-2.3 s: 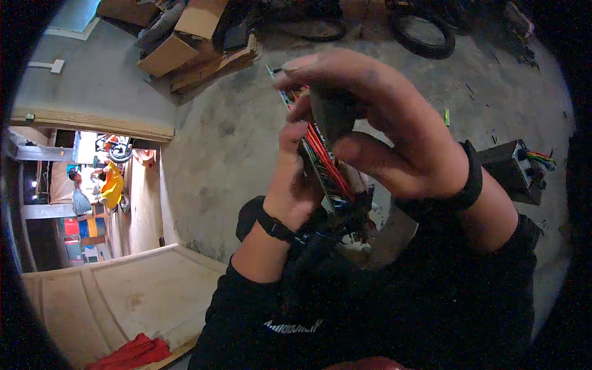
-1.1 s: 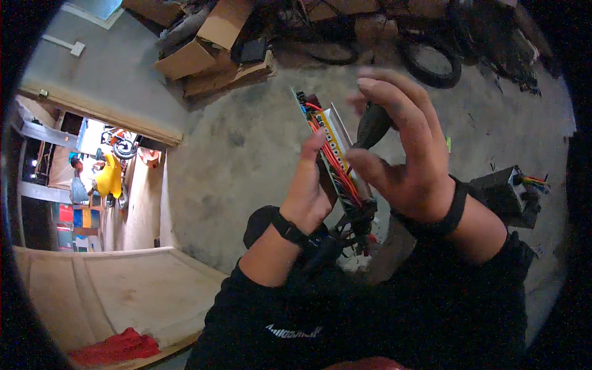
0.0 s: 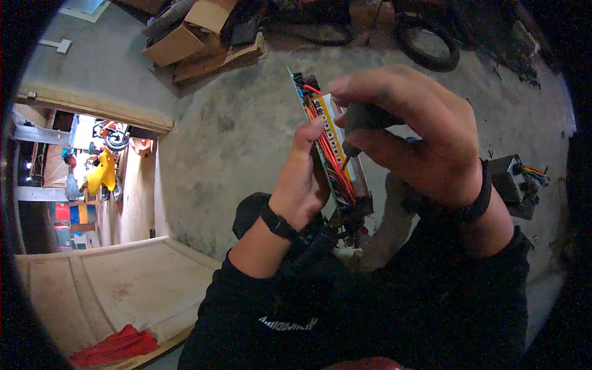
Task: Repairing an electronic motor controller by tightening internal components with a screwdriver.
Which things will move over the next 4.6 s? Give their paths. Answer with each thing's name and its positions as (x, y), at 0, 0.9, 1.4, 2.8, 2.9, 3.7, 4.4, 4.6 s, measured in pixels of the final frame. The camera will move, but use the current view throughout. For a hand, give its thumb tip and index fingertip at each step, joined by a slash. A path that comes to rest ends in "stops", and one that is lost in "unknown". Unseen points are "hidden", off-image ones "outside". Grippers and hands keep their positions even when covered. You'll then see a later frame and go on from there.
motor controller circuit board with colored wires: (333, 148) (330, 147) (332, 148) (342, 157) (349, 159) (230, 170) (225, 190) (223, 191)
screwdriver with dark green handle: (363, 125) (386, 147) (382, 130) (383, 133) (381, 151) (360, 205) (356, 213) (357, 214)
left hand: (316, 115)/(344, 119) (314, 112)/(340, 120) (313, 110)/(342, 113) (324, 118)/(356, 125) (325, 113)/(350, 115) (182, 170)/(208, 146) (182, 173)/(204, 164) (185, 173)/(206, 164)
right hand: (357, 138)/(337, 95) (354, 145)/(387, 121) (354, 133)/(361, 60) (348, 176)/(352, 84) (364, 143)/(395, 72) (378, 167)/(382, 164) (355, 199)/(354, 193) (353, 201)/(351, 196)

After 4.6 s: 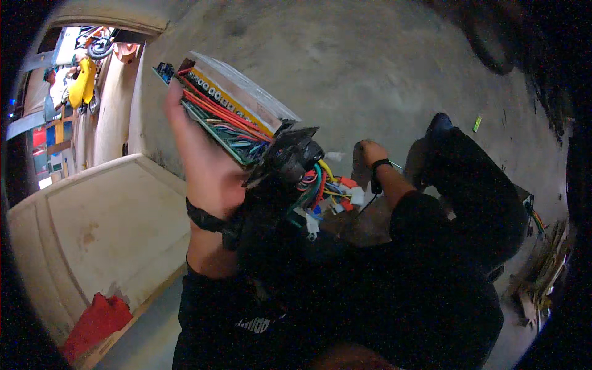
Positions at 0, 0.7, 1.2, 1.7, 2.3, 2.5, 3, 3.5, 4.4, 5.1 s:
motor controller circuit board with colored wires: (236, 116) (385, 68) (398, 49) (374, 64) (425, 71) (430, 67) (407, 66) (397, 110) (477, 169) (437, 148)
screwdriver with dark green handle: (364, 166) (473, 105) (511, 211) (485, 186) (493, 256) (498, 278) (506, 255) (479, 176) (540, 186) (478, 179)
left hand: (174, 79)/(214, 68) (332, 17)/(322, 3) (378, 74)/outside (350, 87)/(359, 3) (424, 26)/(428, 26) (422, 8)/(434, 27) (401, 21)/(405, 30) (384, 57)/(397, 68) (505, 140)/(496, 130) (443, 112)/(444, 110)
right hand: (364, 151)/(363, 145) (474, 80)/(472, 68) (540, 175)/(531, 164) (508, 147)/(502, 145) (530, 238)/(523, 239) (531, 267)/(531, 261) (546, 238)/(541, 229) (479, 139)/(470, 126) (536, 187)/(528, 162) (462, 171)/(470, 159)

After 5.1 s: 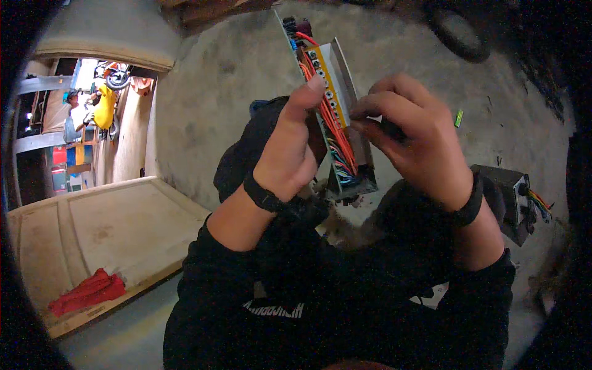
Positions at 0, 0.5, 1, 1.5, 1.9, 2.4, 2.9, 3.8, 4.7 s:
motor controller circuit board with colored wires: (331, 111) (326, 112) (335, 117) (329, 123) (326, 117) (336, 131) (334, 122) (335, 130) (330, 129)
screwdriver with dark green handle: (390, 129) (373, 136) (373, 137) (365, 142) (369, 138) (445, 47) (409, 75) (388, 90) (400, 83)
left hand: (308, 74)/(339, 78) (307, 81)/(334, 79) (332, 91)/(340, 87) (324, 90)/(333, 91) (314, 87)/(333, 91) (310, 81)/(335, 87) (314, 74)/(339, 84) (316, 84)/(345, 87) (316, 82)/(345, 84)
right hand: (366, 125)/(366, 109) (360, 130)/(352, 119) (364, 134)/(360, 121) (357, 140)/(359, 130) (352, 134)/(356, 124) unknown

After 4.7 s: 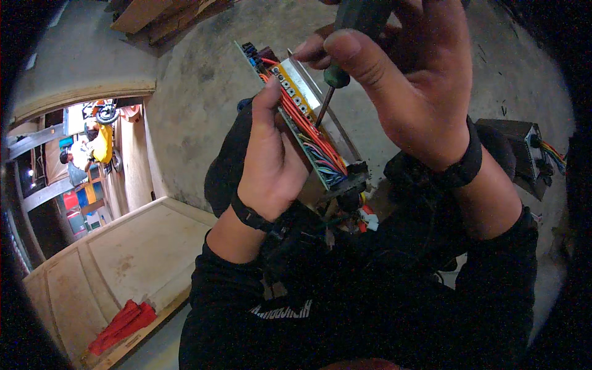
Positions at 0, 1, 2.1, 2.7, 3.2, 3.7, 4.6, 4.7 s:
motor controller circuit board with colored wires: (303, 120) (306, 124) (312, 148) (300, 126) (303, 134) (314, 134) (310, 129) (311, 129)
screwdriver with dark green handle: (346, 54) hidden hidden hidden hidden hidden hidden (355, 45)
left hand: (272, 76)/(309, 66) (274, 79)/(310, 75) (264, 82)/(320, 70) (249, 83)/(315, 65) (266, 80)/(316, 67) (276, 75)/(318, 67) (284, 85)/(315, 79) (284, 86)/(314, 80)

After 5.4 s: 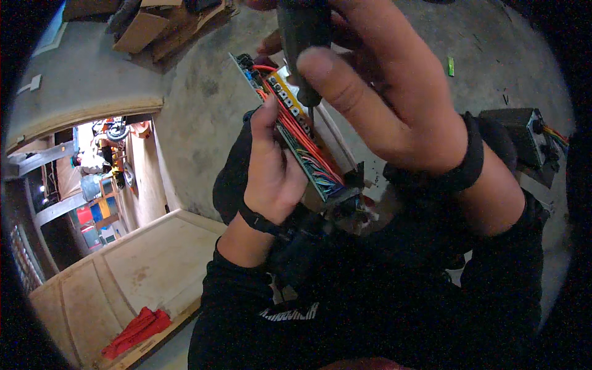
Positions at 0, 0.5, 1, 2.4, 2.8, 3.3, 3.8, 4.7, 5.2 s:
motor controller circuit board with colored wires: (298, 131) (303, 155) (301, 151) (285, 133) (299, 151) (319, 151) (304, 140) (303, 151) (289, 148)
screwdriver with dark green handle: (305, 48) (279, 95) (288, 97) (307, 76) (300, 99) (308, 69) (303, 66) (293, 102) (270, 114)
left hand: (267, 98)/(304, 79) (246, 102)/(303, 87) (261, 99)/(302, 83) (241, 98)/(291, 82) (255, 100)/(312, 89) (280, 90)/(318, 86) (264, 97)/(305, 79) (267, 102)/(309, 93) (257, 106)/(295, 94)
right hand: (286, 61)/outside (278, 124)/(222, 55) (271, 120)/(235, 61) (325, 112)/(282, 58) (306, 105)/(259, 56) (316, 92)/(269, 43) (318, 89)/(276, 38) (275, 128)/(212, 84) (267, 163)/(190, 116)

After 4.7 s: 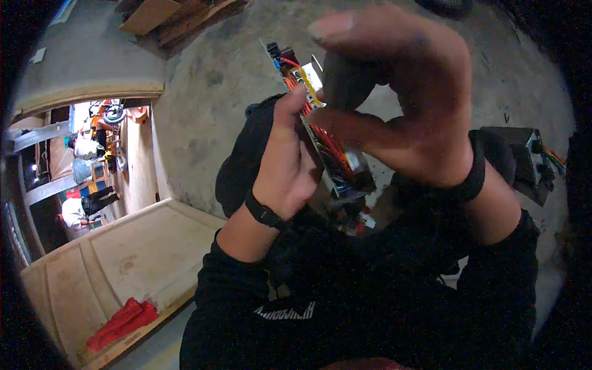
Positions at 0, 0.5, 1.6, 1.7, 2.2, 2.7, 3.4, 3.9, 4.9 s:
motor controller circuit board with colored wires: (326, 141) (310, 136) (333, 153) (327, 143) (330, 149) (324, 133) (338, 162) (341, 163) (333, 163)
screwdriver with dark green handle: (348, 83) (341, 86) (330, 109) (335, 94) (343, 98) (346, 72) (341, 86) (347, 99) (343, 77)
left hand: (299, 87)/(335, 85) (285, 90)/(321, 85) (302, 99)/(331, 100) (305, 100)/(333, 103) (307, 96)/(337, 97) (297, 91)/(329, 89) (286, 104)/(336, 98) (313, 102)/(346, 104) (289, 96)/(324, 84)
right hand: (319, 108)/(276, 48) (316, 139)/(267, 67) (329, 137)/(289, 68) (324, 130)/(288, 53) (333, 122)/(306, 66) (311, 100)/(314, 8) (348, 99)/(347, 17) (329, 136)/(317, 51) (322, 133)/(302, 21)

